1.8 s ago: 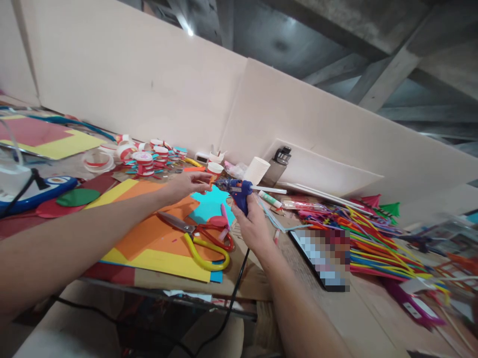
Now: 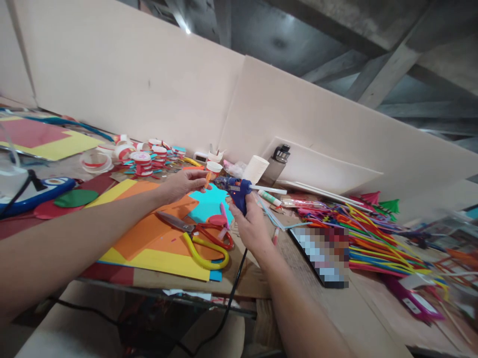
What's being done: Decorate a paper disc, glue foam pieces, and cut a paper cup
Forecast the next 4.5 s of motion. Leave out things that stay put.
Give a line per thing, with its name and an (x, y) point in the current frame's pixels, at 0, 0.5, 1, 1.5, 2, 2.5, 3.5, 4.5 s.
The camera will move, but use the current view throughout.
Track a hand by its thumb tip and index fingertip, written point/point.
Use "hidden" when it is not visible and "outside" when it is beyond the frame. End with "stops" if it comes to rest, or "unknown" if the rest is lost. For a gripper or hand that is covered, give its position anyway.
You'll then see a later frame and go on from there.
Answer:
blue hot glue gun: (239, 190) (240, 190) (251, 186) (260, 201) (256, 203) (259, 208) stops
orange and red disc: (208, 179) (208, 180) (212, 187) (214, 190) (215, 195) (219, 205) (218, 214) (224, 202)
left hand: (209, 182)/(213, 181) (209, 182)/(213, 180) (211, 190)/(216, 185) (213, 193)/(217, 186) (216, 192)/(219, 193) (218, 199)/(222, 206) (219, 206)/(225, 217) (224, 210)/(226, 196)
right hand: (233, 203)/(232, 190) (232, 204)/(231, 190) (244, 197)/(246, 192) (256, 206)/(256, 206) (255, 203)/(260, 208) (222, 206)/(222, 195) (219, 205)/(222, 212) (229, 198)/(228, 203)

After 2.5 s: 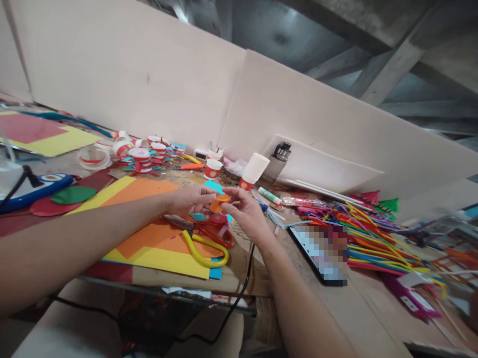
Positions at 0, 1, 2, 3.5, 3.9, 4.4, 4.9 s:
left hand: (218, 197)/(222, 204) (220, 204)/(226, 215) (225, 208)/(227, 194) (225, 212)/(232, 193) (223, 211)/(232, 194) (221, 206)/(232, 191) (220, 207)/(233, 192)
right hand: (223, 203)/(222, 192) (220, 202)/(222, 210) (230, 195)/(228, 200) (225, 199)/(226, 199) (227, 197)/(226, 202) stops

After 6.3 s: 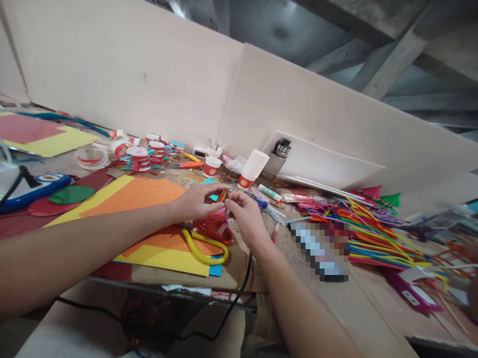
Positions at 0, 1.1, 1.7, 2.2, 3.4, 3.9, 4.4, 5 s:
blue hot glue gun: (260, 203) hidden (248, 180) (244, 184) (244, 184) (244, 186) (246, 185) (249, 184)
orange and red disc: (222, 197) (214, 183) (209, 176) (209, 177) (208, 175) (209, 177) (210, 179) (211, 180)
left hand: (224, 205)/(232, 190) (218, 188)/(220, 178) (213, 179)/(214, 174) (213, 183)/(213, 174) (212, 181)/(214, 169) (213, 189)/(215, 174) stops

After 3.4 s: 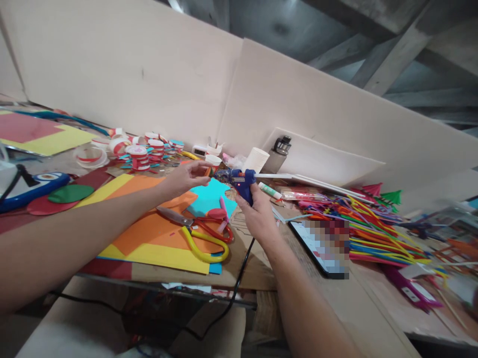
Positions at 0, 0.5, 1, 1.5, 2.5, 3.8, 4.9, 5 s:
blue hot glue gun: (243, 182) (244, 183) (246, 182) (248, 182) (248, 182) (261, 199) (264, 204) (264, 204)
orange and red disc: (208, 173) (209, 175) (210, 177) (210, 178) (210, 177) (213, 185) (218, 197) (218, 198)
left hand: (212, 179)/(214, 167) (212, 187)/(214, 172) (213, 189)/(215, 173) (212, 190)/(216, 174) (211, 191)/(209, 174) (217, 198)/(213, 180) (217, 206)/(222, 192) (219, 207)/(222, 192)
right hand: (236, 195)/(237, 180) (237, 191)/(235, 183) (241, 190)/(238, 185) (242, 190)/(240, 184) (242, 190)/(241, 184) (261, 199)/(263, 202) (225, 198)/(227, 204) (225, 196)/(227, 203)

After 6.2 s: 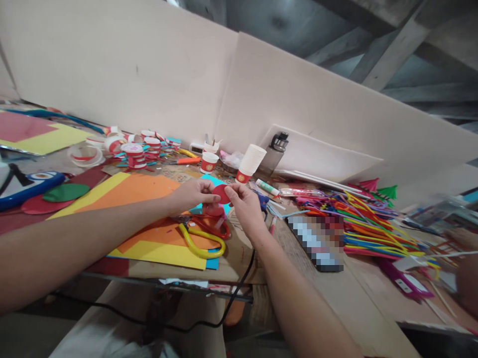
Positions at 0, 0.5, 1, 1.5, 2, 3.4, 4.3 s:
left hand: (224, 201)/(215, 200) (220, 205)/(214, 205) (219, 194)/(214, 194) (218, 185)/(221, 186) (216, 183)/(220, 187) (219, 199)/(219, 194) (217, 201)/(218, 196)
right hand: (225, 188)/(223, 192) (237, 182)/(236, 192) (222, 192)/(224, 196) (219, 198)/(218, 192) (228, 193)/(227, 195) (220, 194)/(219, 189) (219, 195)/(218, 187)

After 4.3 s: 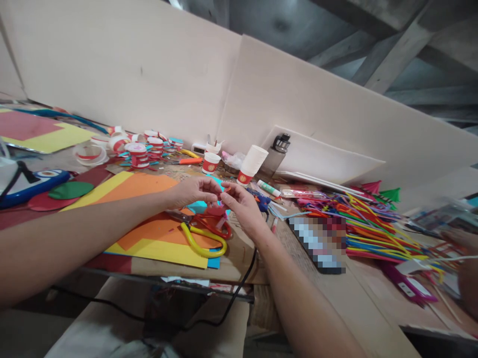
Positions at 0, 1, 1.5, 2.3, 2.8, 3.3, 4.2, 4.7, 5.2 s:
orange and red disc: (220, 197) (220, 196) (222, 197) (221, 197) (222, 193) (222, 196) (220, 197) (222, 197) (215, 185)
left hand: (219, 201)/(220, 195) (221, 198)/(226, 195) (222, 199)/(222, 196) (222, 198)/(221, 199) (218, 198)/(221, 183) (220, 203)/(228, 189) (222, 192)/(213, 200) (223, 196)/(215, 201) (216, 186)/(210, 188)
right hand: (221, 195)/(220, 186) (221, 193)/(219, 188) (221, 193)/(220, 188) (223, 194)/(220, 183) (224, 200)/(224, 183) (219, 201)/(219, 185) (224, 192)/(227, 199) (228, 191)/(229, 201) (236, 187)/(233, 201)

